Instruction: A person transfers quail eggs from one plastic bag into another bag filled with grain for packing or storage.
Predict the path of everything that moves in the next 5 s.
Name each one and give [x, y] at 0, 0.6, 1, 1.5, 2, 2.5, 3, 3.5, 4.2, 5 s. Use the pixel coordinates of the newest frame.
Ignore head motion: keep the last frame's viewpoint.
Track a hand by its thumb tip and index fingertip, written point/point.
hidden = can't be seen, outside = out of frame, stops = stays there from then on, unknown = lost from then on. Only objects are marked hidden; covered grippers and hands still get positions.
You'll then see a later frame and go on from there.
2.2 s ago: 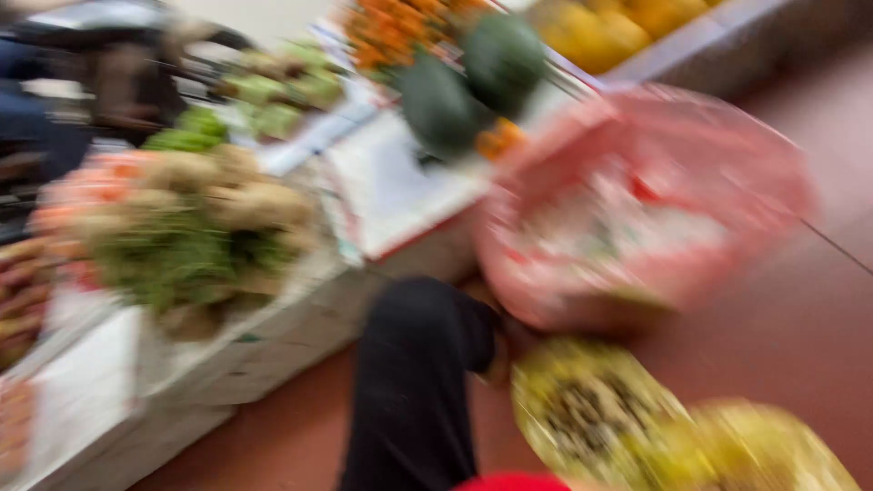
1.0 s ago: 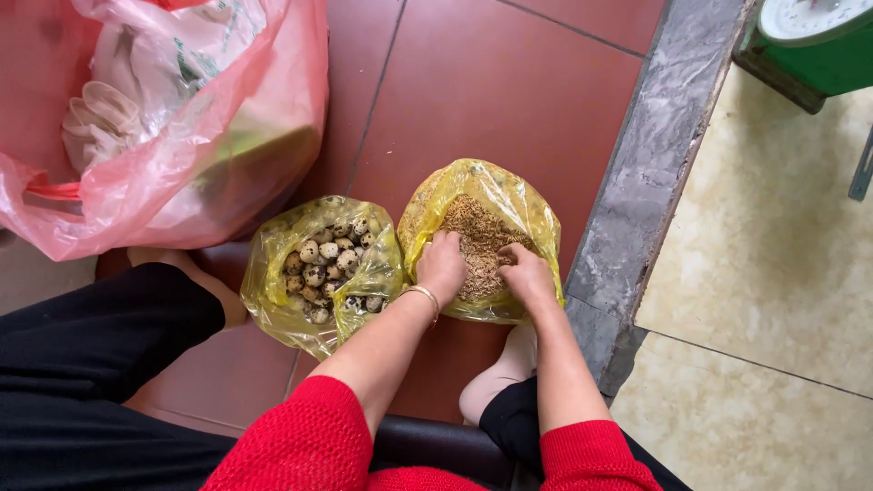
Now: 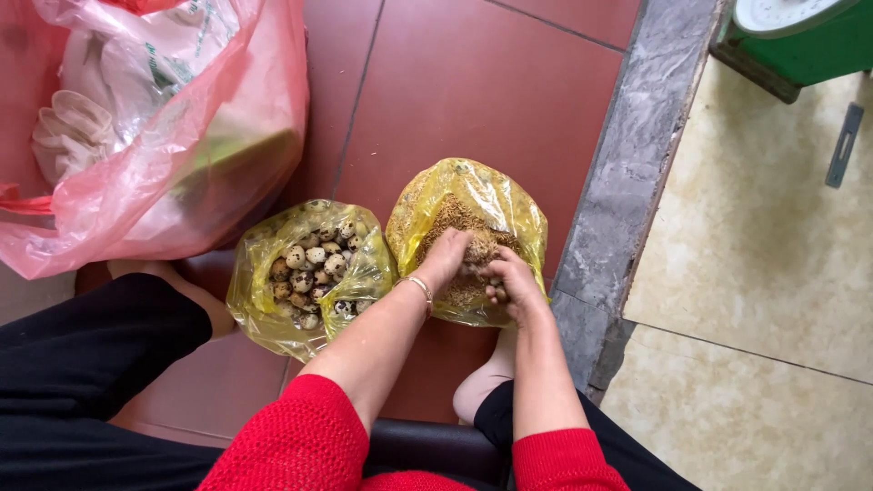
handful of speckled quail eggs: [494, 286] [468, 256] [485, 269] [512, 261] [476, 254] [480, 265] [484, 276] [359, 273] [322, 258] hidden
handful of speckled quail eggs: hidden hidden hidden [456, 247] [437, 242] [434, 247] [430, 252] [313, 267] [282, 268] hidden
left hand: [479, 241]/[476, 249] [448, 260]/[448, 257] [441, 265]/[445, 261] [457, 262]/[457, 261] [456, 251]/[449, 243] [456, 215]/[446, 234] [442, 227]/[444, 229] [303, 238]/[310, 253] [279, 273]/[298, 273] [290, 282]/[276, 264]
right hand: [482, 271]/[488, 249] [461, 263]/[468, 254] [482, 244]/[485, 244] [496, 241]/[503, 225] [465, 260]/[459, 244] [434, 276]/[439, 268] [489, 244]/[470, 245] [356, 240]/[336, 239] [286, 276]/[307, 258] [482, 267]/[498, 251]

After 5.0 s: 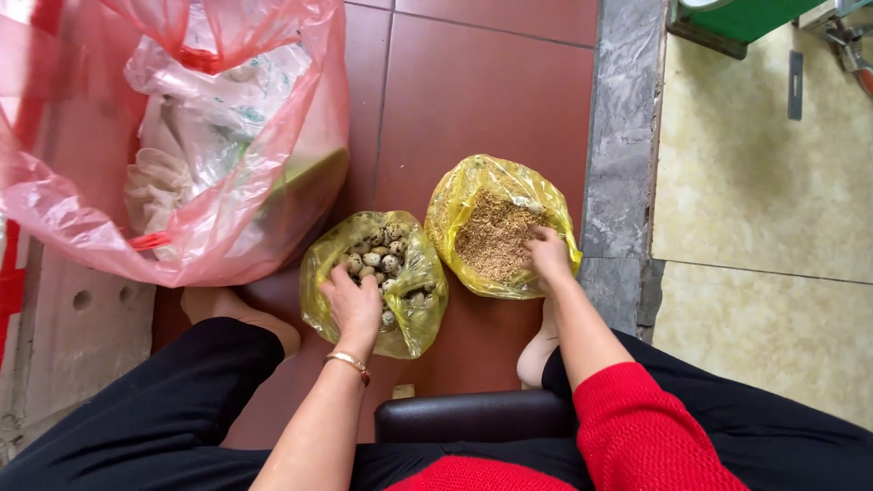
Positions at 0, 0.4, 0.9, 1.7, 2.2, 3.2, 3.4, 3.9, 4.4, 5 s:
handful of speckled quail eggs: hidden hidden [531, 251] [545, 240] [541, 250] [532, 273] [528, 264] [518, 220] [515, 233] [523, 241]
handful of speckled quail eggs: hidden hidden hidden hidden hidden [519, 223] [517, 216] hidden hidden [477, 240]
left hand: [369, 277]/[350, 267] [485, 253]/[500, 236] [509, 299]/[495, 295] [505, 243]/[515, 223] [520, 238]/[532, 223] [515, 232]/[512, 230] [520, 230]/[513, 228] [501, 220]/[506, 218] [513, 239]/[502, 234] [492, 248]/[491, 239]
right hand: [525, 243]/[534, 228] [544, 265]/[543, 253] [526, 257]/[531, 248] [535, 239]/[547, 232] [547, 248]/[548, 254] [525, 258]/[526, 240] [516, 252]/[515, 242] [515, 228]/[519, 213] [510, 234]/[509, 220] [523, 231]/[521, 217]

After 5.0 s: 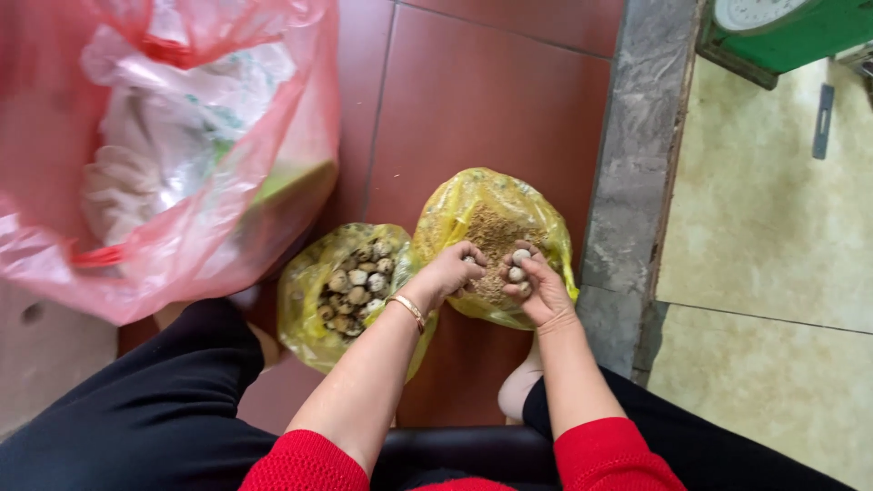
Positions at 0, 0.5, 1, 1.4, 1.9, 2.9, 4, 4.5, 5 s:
handful of speckled quail eggs: [518, 269] [358, 280] [346, 283] hidden hidden hidden hidden hidden hidden
handful of speckled quail eggs: [469, 263] [351, 309] [340, 286] hidden hidden hidden hidden hidden hidden
left hand: [485, 274]/[484, 263] [341, 279]/[342, 276] [300, 280]/[312, 278] [350, 277]/[328, 274] [515, 265]/[521, 253] [504, 248]/[505, 250] [517, 256]/[510, 247] [505, 254]/[505, 254] [509, 250]/[498, 243]
right hand: [519, 259]/[518, 243] [344, 277]/[346, 261] [337, 312]/[337, 269] [488, 257]/[488, 238] [538, 251]/[541, 240] [558, 250]/[563, 240] [540, 230]/[548, 223] [514, 245]/[522, 241] [528, 251]/[531, 244]

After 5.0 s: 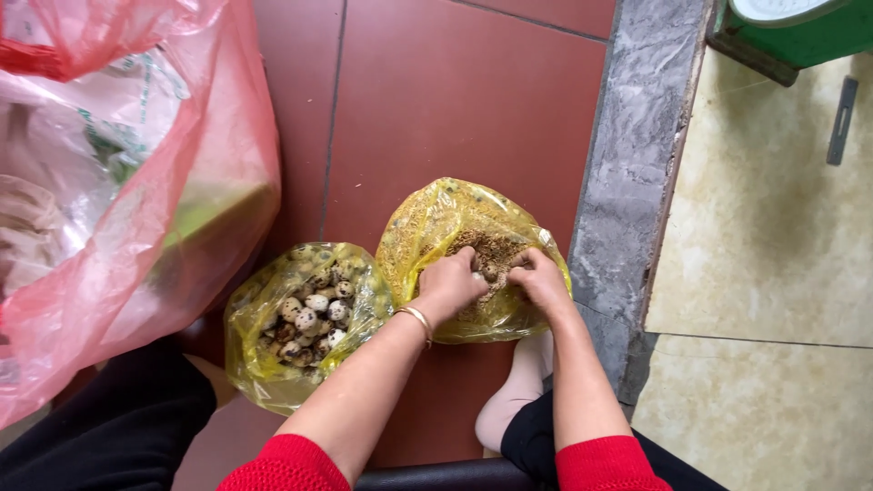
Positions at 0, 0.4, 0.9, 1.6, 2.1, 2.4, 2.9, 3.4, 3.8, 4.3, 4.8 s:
handful of speckled quail eggs: [487, 273] [469, 309] [316, 344] [295, 330] hidden hidden hidden hidden hidden hidden hidden
left hand: [485, 282]/[473, 271] [489, 289]/[478, 290] [320, 310]/[317, 307] [286, 336]/[284, 326] [296, 307]/[285, 300] [322, 335]/[297, 318] [466, 282]/[470, 275] [476, 287]/[466, 269] [471, 267]/[472, 256] stops
right hand: [507, 280]/[511, 268] [485, 287]/[498, 278] [369, 335]/[362, 311] [291, 365]/[311, 333] [305, 358]/[307, 330] [488, 284]/[484, 271] [504, 287]/[510, 277] [495, 264]/[504, 247] [497, 271]/[502, 261] [506, 275]/[503, 255] [492, 260]/[497, 254]

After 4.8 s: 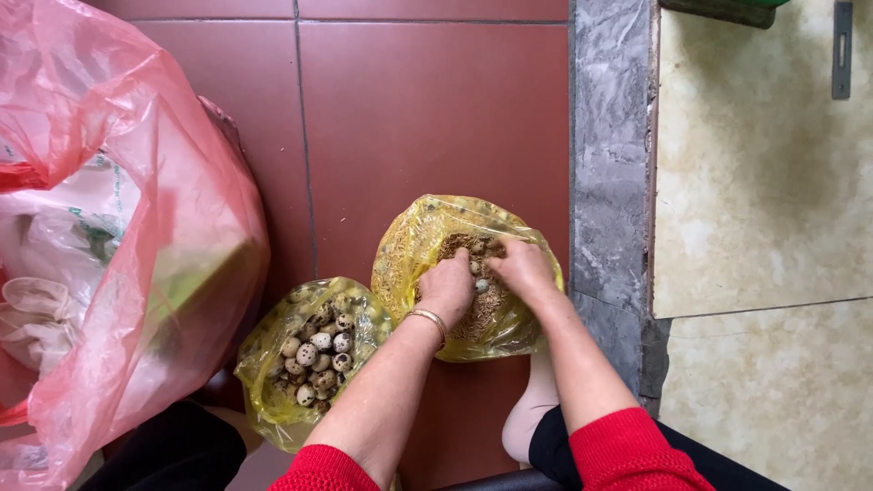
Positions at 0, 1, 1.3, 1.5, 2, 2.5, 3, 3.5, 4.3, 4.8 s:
handful of speckled quail eggs: hidden [478, 274] [462, 283] [478, 274] [507, 301] [317, 373] [357, 356] [360, 369] hidden hidden
handful of speckled quail eggs: hidden hidden [445, 294] [448, 304] [456, 317] [304, 381] [308, 368] [322, 370] hidden hidden
left hand: [463, 278]/[467, 267] [480, 275]/[459, 278] [469, 284]/[460, 288] [470, 288]/[464, 290] [473, 285]/[470, 283] [292, 349]/[296, 354] [320, 371]/[313, 359] [327, 393]/[319, 360] [358, 363]/[364, 339] [454, 252]/[435, 228]
right hand: [484, 262]/[490, 254] [479, 287]/[474, 275] [467, 281]/[463, 272] [472, 287]/[479, 271] [497, 292]/[495, 278] [294, 366]/[302, 353] [353, 349]/[367, 331] [350, 387]/[368, 336] [507, 285]/[505, 275] [482, 276]/[494, 252]

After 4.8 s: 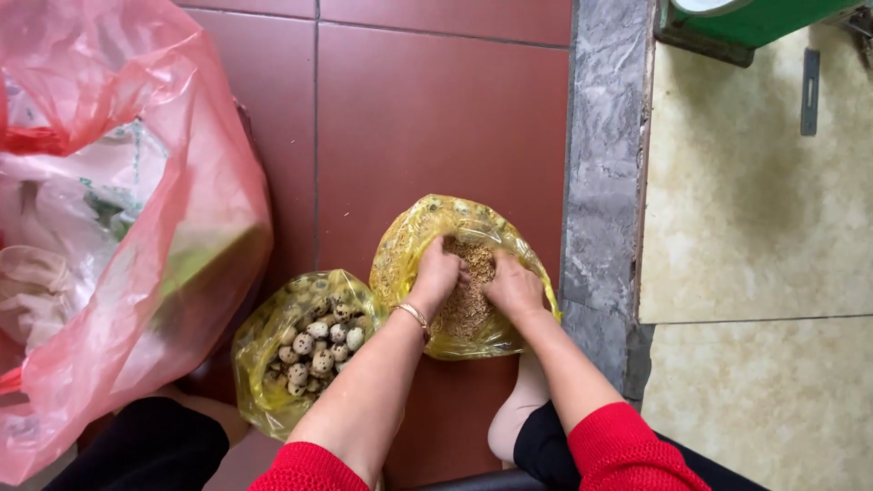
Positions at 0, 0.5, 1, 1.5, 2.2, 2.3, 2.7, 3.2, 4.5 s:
handful of speckled quail eggs: hidden hidden hidden [484, 246] [499, 260] [498, 261] [512, 258] [507, 263] [379, 344]
handful of speckled quail eggs: hidden hidden hidden hidden hidden hidden [461, 256] hidden [319, 333]
left hand: [456, 259]/[438, 236] [461, 229]/[461, 204] [461, 236]/[458, 241] [472, 258]/[461, 252] [470, 273]/[465, 256] [465, 275]/[465, 260] [471, 248]/[466, 248] [454, 283]/[457, 278] [318, 296]/[329, 306]
right hand: [481, 285]/[494, 263] [479, 244]/[483, 234] [490, 262]/[484, 222] [473, 268]/[474, 237] [483, 278]/[494, 257] [484, 278]/[494, 259] [496, 271]/[499, 258] [496, 269]/[503, 251] [373, 347]/[369, 314]

